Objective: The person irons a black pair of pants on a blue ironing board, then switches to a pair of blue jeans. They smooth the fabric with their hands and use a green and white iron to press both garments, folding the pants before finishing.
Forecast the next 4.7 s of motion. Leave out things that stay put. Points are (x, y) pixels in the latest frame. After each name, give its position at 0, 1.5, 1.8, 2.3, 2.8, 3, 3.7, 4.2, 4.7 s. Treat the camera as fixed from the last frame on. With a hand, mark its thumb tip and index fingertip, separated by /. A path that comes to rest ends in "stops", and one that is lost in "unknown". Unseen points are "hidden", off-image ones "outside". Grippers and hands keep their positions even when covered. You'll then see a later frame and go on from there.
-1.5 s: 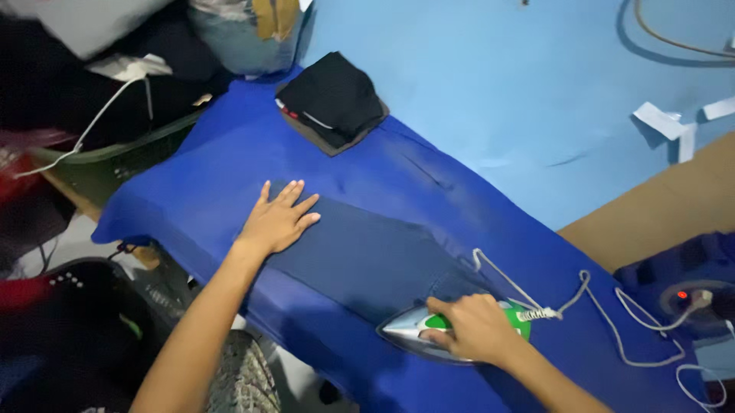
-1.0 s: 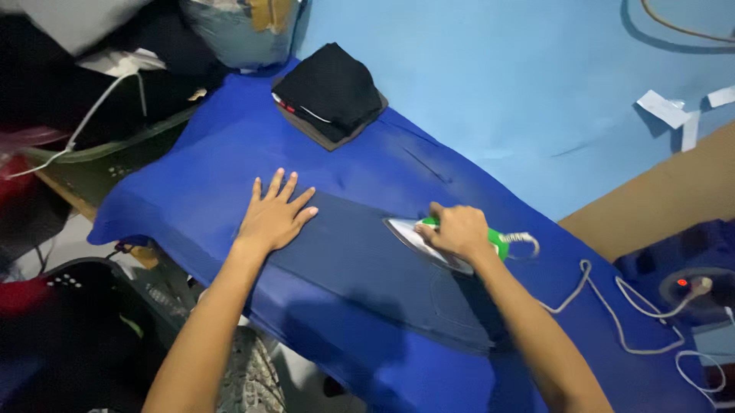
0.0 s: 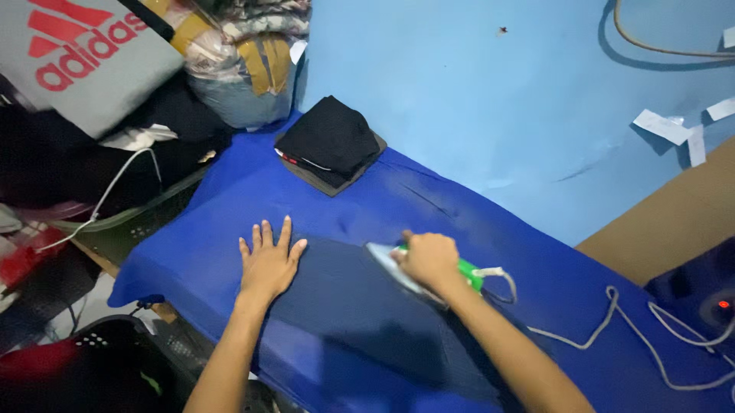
green and white iron: (423, 272) (531, 279) (545, 283) stops
blue jeans with elastic waist: (373, 312) (373, 312) (369, 290) (686, 221) (416, 291) (388, 307) (389, 313) (402, 320) (402, 320)
left hand: (303, 241)/(284, 215) (507, 365)/(512, 341) (493, 324)/(482, 306) outside/(683, 6) (298, 213)/(310, 199) (268, 263)/(239, 256) (282, 275)/(263, 266) (402, 300)/(389, 271) (418, 337)/(400, 293)
right hand: (390, 249)/(405, 235) (552, 289)/(558, 273) (571, 317)/(578, 315) (484, 332)/(561, 295) (533, 386)/(514, 367) (503, 390)/(481, 372) outside/(517, 408) (461, 347)/(463, 317) (505, 302)/(517, 271)

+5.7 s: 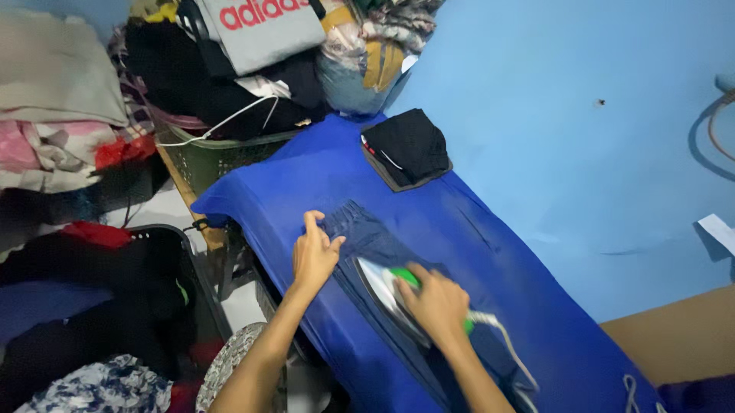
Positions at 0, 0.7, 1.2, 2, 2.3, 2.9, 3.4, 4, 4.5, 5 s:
green and white iron: (408, 301) (392, 268) (407, 259) (411, 280) (428, 306) (464, 304) (487, 332) (401, 285) outside (470, 312)
blue jeans with elastic waist: (416, 321) (406, 308) (400, 304) (402, 309) (405, 313) (416, 329) (416, 329) (424, 321) stops
left hand: (340, 237)/(319, 214) (336, 236)/(326, 219) (334, 236)/(326, 221) (331, 238)/(323, 225) (329, 240)/(321, 225) (400, 273)/(388, 242) (398, 263)/(380, 238) (334, 227)/(340, 222) (382, 280)/(388, 256) (381, 287)/(385, 259)
right hand: (396, 282)/(410, 268) (385, 249)/(396, 238) (397, 240)/(410, 232) (403, 260)/(416, 252) (418, 282)/(433, 272) (457, 281)/(469, 276) (476, 316)/(488, 306) (388, 271)/(398, 263) (502, 389)/(515, 378) (458, 294)/(462, 286)

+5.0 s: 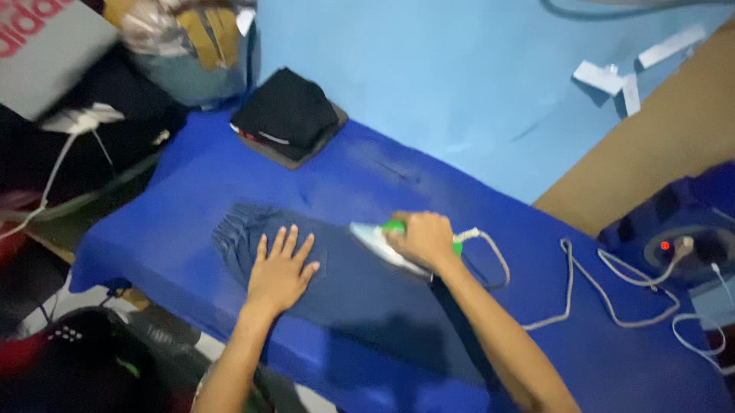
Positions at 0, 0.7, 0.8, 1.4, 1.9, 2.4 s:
green and white iron: (404, 248) (427, 268) (431, 303) (474, 248) (574, 279) (448, 299)
left hand: (316, 263)/(310, 234) (319, 264)/(312, 234) (319, 264)/(311, 233) (462, 402)/(483, 364) (493, 388)/(496, 375) (307, 247)/(294, 221)
right hand: (389, 235)/(392, 224) (409, 256)/(418, 242) (417, 285)/(422, 267) (459, 238)/(467, 225) (548, 265)/(567, 250) (424, 288)/(439, 269)

